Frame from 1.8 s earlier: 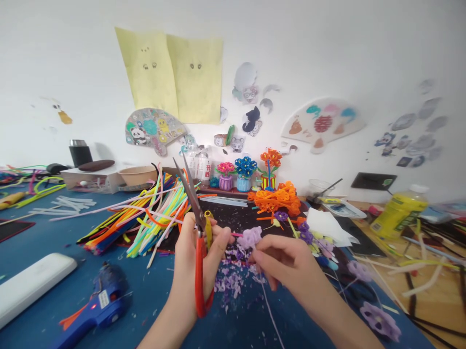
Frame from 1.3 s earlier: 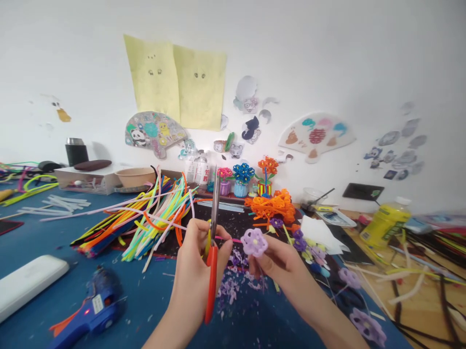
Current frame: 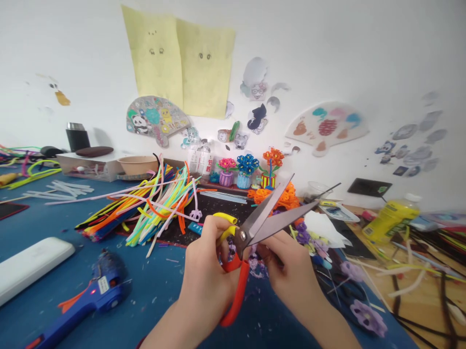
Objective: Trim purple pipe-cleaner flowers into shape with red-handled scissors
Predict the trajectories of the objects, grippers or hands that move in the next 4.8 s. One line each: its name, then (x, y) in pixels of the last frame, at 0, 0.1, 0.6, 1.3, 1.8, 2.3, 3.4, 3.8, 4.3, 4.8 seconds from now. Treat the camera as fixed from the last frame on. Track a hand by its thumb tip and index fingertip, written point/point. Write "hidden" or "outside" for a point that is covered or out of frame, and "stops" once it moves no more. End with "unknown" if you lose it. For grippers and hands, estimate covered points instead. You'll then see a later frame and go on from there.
red-handled scissors: (242, 240) (242, 240) (216, 233) (230, 233) (247, 241) (244, 235) (222, 232) (230, 234) (195, 210) (221, 217)
purple pipe-cleaner flower: (252, 252) (251, 252) (255, 236) (256, 241) hidden hidden (252, 242) (251, 249) (235, 235) (256, 241)
left hand: (244, 246)/(233, 239) (244, 247)/(233, 239) (235, 230)/(219, 229) (241, 238)/(225, 236) (234, 248)/(233, 236) (232, 249)/(230, 236) (243, 235)/(228, 232) (249, 243)/(233, 236) (234, 225)/(221, 222) (256, 242)/(241, 234)
right hand: (262, 243)/(252, 252) (264, 245)/(252, 255) (263, 238)/(260, 249) (258, 242)/(257, 255) (259, 245)/(248, 251) (263, 250)/(244, 246) (260, 238)/(257, 248) (264, 237)/(257, 236) (249, 247)/(236, 240) (269, 230)/(260, 237)

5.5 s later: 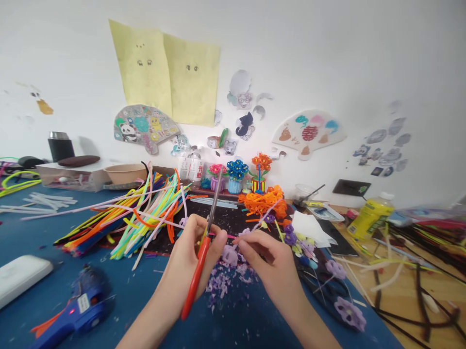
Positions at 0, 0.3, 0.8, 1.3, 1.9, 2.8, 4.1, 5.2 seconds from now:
red-handled scissors: (207, 236) (237, 257) (248, 259) (246, 254) (246, 253) (205, 237) (237, 245) (243, 250)
purple pipe-cleaner flower: (230, 255) (250, 227) (250, 230) (245, 232) (245, 233) (225, 238) (240, 222) (247, 228)
left hand: (226, 232)/(215, 236) (245, 264)/(229, 254) (244, 266)/(232, 262) (241, 265)/(230, 264) (241, 266)/(230, 265) (231, 235)/(215, 237) (234, 250)/(222, 250) (238, 263)/(230, 248)
right hand: (241, 242)/(235, 248) (266, 233)/(262, 235) (267, 239)/(263, 237) (264, 239)/(256, 234) (263, 241)/(257, 246) (239, 242)/(236, 245) (303, 217)/(299, 224) (308, 218)/(309, 214)

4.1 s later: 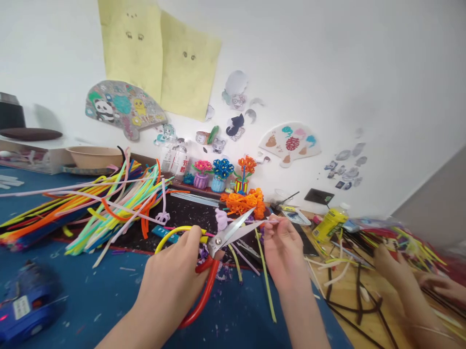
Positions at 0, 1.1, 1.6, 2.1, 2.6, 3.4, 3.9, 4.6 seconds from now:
red-handled scissors: (216, 244) (221, 249) (221, 248) (219, 245) (222, 248) (227, 253) (226, 252) (223, 248)
purple pipe-cleaner flower: (221, 221) (228, 228) (230, 225) (230, 220) (235, 225) (240, 230) (232, 230) (229, 227)
left hand: (213, 248)/(200, 248) (215, 262)/(208, 247) (216, 262)/(203, 258) (214, 260)/(202, 250) (216, 268)/(208, 254) (217, 273)/(208, 265) (215, 272)/(210, 259) (218, 266)/(207, 254)
right hand: (281, 219)/(277, 226) (286, 221)/(285, 217) (286, 221)/(286, 217) (286, 220)/(286, 218) (287, 219)/(288, 219) (286, 220)/(290, 218) (285, 221)/(286, 220) (282, 224)/(283, 221)

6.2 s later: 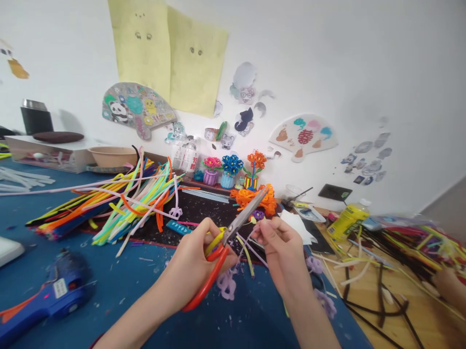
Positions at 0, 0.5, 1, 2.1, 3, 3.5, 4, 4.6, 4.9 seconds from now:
red-handled scissors: (225, 240) (226, 245) (223, 241) (224, 242) (201, 222) (192, 219) (197, 219) (200, 199) (204, 207)
purple pipe-cleaner flower: (226, 284) (228, 294) (218, 288) (231, 280) (226, 244) (220, 241) (221, 239) (219, 211) (221, 220)
left hand: (238, 257)/(217, 247) (248, 271)/(223, 253) (243, 269)/(217, 249) (241, 258)/(219, 251) (229, 234)/(221, 250) (230, 231)/(212, 238) (233, 234)/(211, 237) (225, 205)/(208, 207) (222, 211)/(209, 213)
right hand: (262, 223)/(268, 233) (254, 227)/(259, 233) (258, 231)/(254, 239) (271, 219)/(267, 222) (289, 227)/(282, 235) (230, 261)/(232, 233) (234, 241)/(232, 243) (225, 200)/(226, 206) (226, 208)/(227, 212)

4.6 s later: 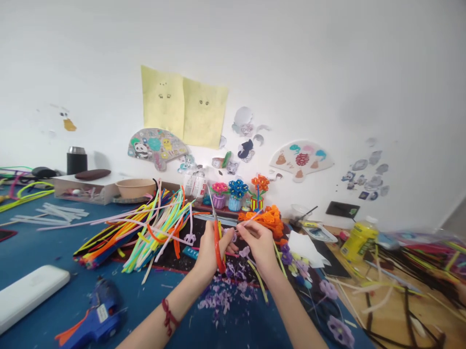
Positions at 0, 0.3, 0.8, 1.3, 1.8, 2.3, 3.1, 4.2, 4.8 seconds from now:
red-handled scissors: (216, 225) (219, 232) (225, 238) (228, 240) (222, 232) (215, 229) (215, 221) (234, 240) (234, 240)
purple pipe-cleaner flower: (233, 236) (235, 244) (240, 250) (241, 252) (238, 250) (230, 248) (247, 228) (258, 223) (258, 224)
left hand: (238, 230)/(223, 232) (235, 235)/(224, 238) (242, 241)/(229, 242) (244, 246)/(232, 245) (241, 238)/(232, 242) (234, 233)/(234, 252) (222, 229)/(209, 227) (236, 250)/(223, 249) (234, 250)/(222, 252)
right hand: (238, 226)/(239, 230) (239, 232)/(240, 236) (242, 232)/(240, 233) (243, 236)/(237, 236) (245, 235)/(237, 236) (228, 257)/(227, 240) (248, 234)/(246, 221) (263, 230)/(258, 213) (264, 229)/(259, 213)

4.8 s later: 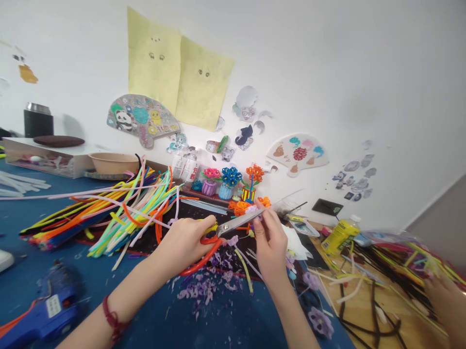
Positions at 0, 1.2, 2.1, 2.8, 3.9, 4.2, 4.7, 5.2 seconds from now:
red-handled scissors: (224, 229) (224, 229) (226, 228) (226, 228) (226, 229) (225, 224) (231, 236) (230, 236)
purple pipe-cleaner flower: (253, 213) (240, 223) (243, 223) (242, 224) (240, 230) (242, 223) (244, 219) (243, 219)
left hand: (223, 239)/(208, 241) (229, 239)/(211, 239) (230, 241)/(213, 236) (230, 241)/(214, 239) (225, 247)/(215, 236) (229, 237)/(213, 235) (235, 246)/(214, 244) (233, 250)/(212, 247)
right hand: (258, 220)/(254, 202) (239, 225)/(237, 215) (242, 224)/(237, 216) (239, 227)/(232, 218) (247, 224)/(245, 223) (252, 221)/(251, 221) (257, 222)/(255, 222) (257, 225)/(253, 224)

